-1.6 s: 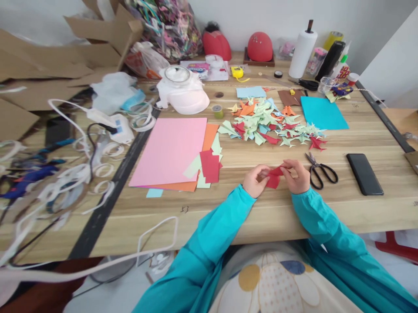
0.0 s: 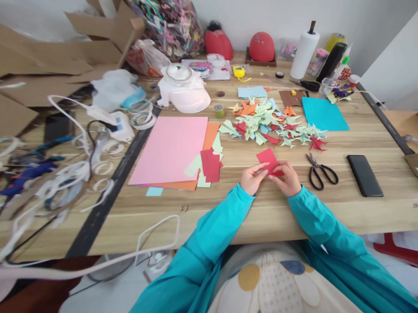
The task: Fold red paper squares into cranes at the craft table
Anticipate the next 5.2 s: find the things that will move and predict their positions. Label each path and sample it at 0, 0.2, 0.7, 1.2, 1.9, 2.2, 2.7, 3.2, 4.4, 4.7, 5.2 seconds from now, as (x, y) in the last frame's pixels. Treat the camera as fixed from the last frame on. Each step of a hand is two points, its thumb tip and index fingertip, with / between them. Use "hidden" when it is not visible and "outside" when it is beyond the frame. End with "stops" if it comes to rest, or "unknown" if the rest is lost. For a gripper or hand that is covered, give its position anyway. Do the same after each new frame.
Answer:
red origami paper: (269, 162) (269, 160) (271, 162) (272, 164) (271, 164) (271, 164) (270, 164) (271, 164) (271, 167) (268, 170) (268, 171)
left hand: (270, 171)/(269, 163) (272, 173)/(271, 164) (272, 172)/(269, 162) (271, 170)/(259, 157) (272, 172)/(273, 171) (272, 172)/(272, 170) (272, 171)/(271, 170) (273, 173)/(272, 171) (277, 174)/(273, 177) (276, 176)/(270, 185) (274, 175)/(267, 187)
right hand: (270, 177)/(273, 173) (274, 172)/(275, 174) (273, 172)/(275, 170) (274, 171)/(275, 171) (275, 171)/(276, 173) (275, 171)/(275, 171) (276, 170)/(275, 172) (277, 170)/(277, 172) (277, 171)/(277, 174) (275, 174)/(274, 177) (272, 178)/(274, 182)

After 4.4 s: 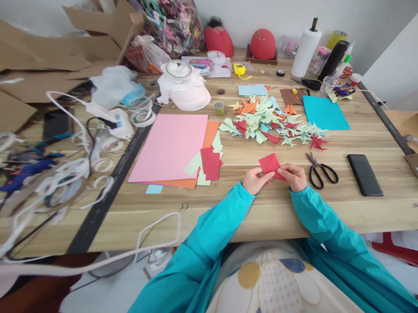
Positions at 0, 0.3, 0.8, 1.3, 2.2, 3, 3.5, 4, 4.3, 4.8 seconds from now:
red origami paper: (271, 166) (268, 169) (268, 169) (268, 169) (261, 163) (262, 169) (263, 168) (266, 165) (266, 165) (270, 169)
left hand: (277, 173)/(273, 176) (276, 175)/(270, 183) (274, 174)/(267, 186) (273, 173)/(266, 185) (268, 166)/(263, 180) (275, 179)/(272, 182) (277, 176)/(270, 178) (273, 168)/(269, 181) (273, 170)/(269, 183) (279, 174)/(272, 184)
right hand: (278, 170)/(277, 172) (275, 173)/(275, 175) (272, 176)/(274, 181) (271, 176)/(284, 180) (287, 160)/(288, 175) (271, 173)/(273, 185) (272, 172)/(285, 182) (279, 166)/(285, 182) (274, 173)/(274, 180) (274, 176)/(278, 183)

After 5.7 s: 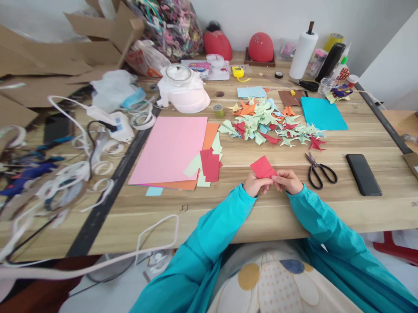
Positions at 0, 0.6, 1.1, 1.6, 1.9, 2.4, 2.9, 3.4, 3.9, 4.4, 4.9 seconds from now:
red origami paper: (263, 168) (265, 166) (263, 163) (257, 159) (266, 164) (267, 165) (267, 169) (264, 165) (268, 167) (272, 166) (271, 166)
left hand: (274, 180)/(272, 183) (272, 175)/(264, 181) (268, 171)/(262, 180) (258, 162)/(256, 175) (268, 168)/(262, 181) (267, 167)/(269, 170) (260, 165)/(264, 160) (263, 165)/(262, 161) (267, 168)/(267, 165) (277, 177)/(275, 169) (276, 175)/(274, 169)
right hand: (272, 177)/(276, 184) (273, 175)/(286, 184) (276, 172)/(284, 185) (282, 166)/(286, 179) (276, 171)/(276, 174) (275, 169)/(275, 171) (272, 178)/(272, 162) (272, 177)/(268, 176) (270, 180)/(270, 175) (273, 173)/(280, 170) (273, 172)/(274, 173)

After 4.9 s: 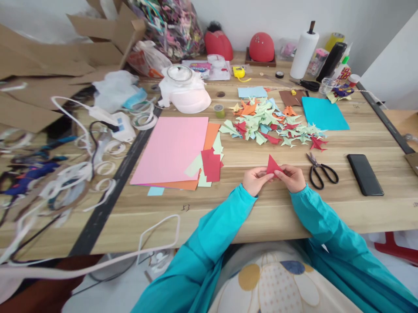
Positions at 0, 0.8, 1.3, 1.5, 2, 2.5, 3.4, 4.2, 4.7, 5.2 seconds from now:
left hand: (277, 175)/(275, 169) (277, 175)/(274, 179) (277, 174)/(275, 179) (277, 174)/(275, 181) (277, 174)/(275, 180) (276, 176)/(273, 180) (279, 181)/(274, 187) (277, 178)/(273, 185) (273, 175)/(269, 182) (273, 173)/(269, 181)
right hand: (274, 172)/(275, 173) (277, 170)/(277, 171) (276, 170)/(277, 172) (276, 171)/(276, 173) (276, 171)/(277, 174) (277, 170)/(278, 174) (273, 177)/(275, 179) (271, 176)/(283, 182) (275, 172)/(281, 180) (284, 162)/(282, 173)

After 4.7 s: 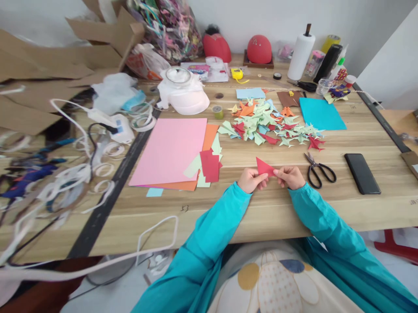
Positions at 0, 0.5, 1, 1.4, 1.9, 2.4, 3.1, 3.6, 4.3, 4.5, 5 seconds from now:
red origami paper: (265, 168) (264, 167) (264, 167) (263, 172) (262, 172) (275, 168) (268, 171) (266, 170) (267, 171) stops
left hand: (271, 174)/(267, 182) (271, 173)/(267, 180) (271, 173)/(267, 181) (276, 180)/(272, 183) (272, 182)/(272, 186) (267, 178)/(266, 183) (273, 181)/(269, 183) (271, 179)/(268, 183) (272, 182)/(272, 185) (269, 182)/(269, 186) (274, 177)/(271, 181)
right hand: (273, 171)/(279, 179) (282, 161)/(280, 173) (276, 166)/(286, 177) (271, 172)/(275, 182) (269, 174)/(275, 185) (279, 164)/(286, 177) (270, 182)/(275, 181) (276, 177)/(285, 179) (269, 181)/(273, 183) (274, 175)/(278, 178) (272, 177)/(276, 180)

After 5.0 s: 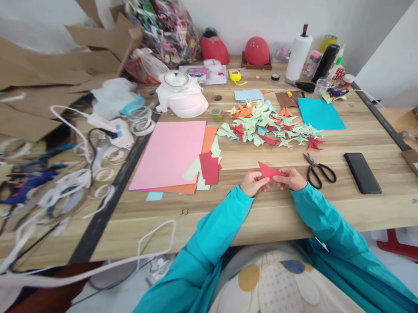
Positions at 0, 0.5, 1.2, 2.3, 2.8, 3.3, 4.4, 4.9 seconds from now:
red origami paper: (269, 171) (271, 171) (268, 166) (269, 182) (269, 181) (272, 179) (275, 174) (273, 171)
left hand: (273, 178)/(271, 182) (276, 181)/(270, 186) (268, 171)/(267, 178) (272, 177)/(267, 178) (268, 169)/(267, 175) (274, 179)/(267, 181) (273, 176)/(267, 182) (275, 180)/(269, 175)
right hand: (272, 178)/(275, 181) (271, 179)/(275, 180) (278, 170)/(286, 176) (266, 185)/(273, 188) (266, 184)/(275, 189) (272, 173)/(270, 183) (277, 169)/(279, 177) (274, 171)/(273, 174)

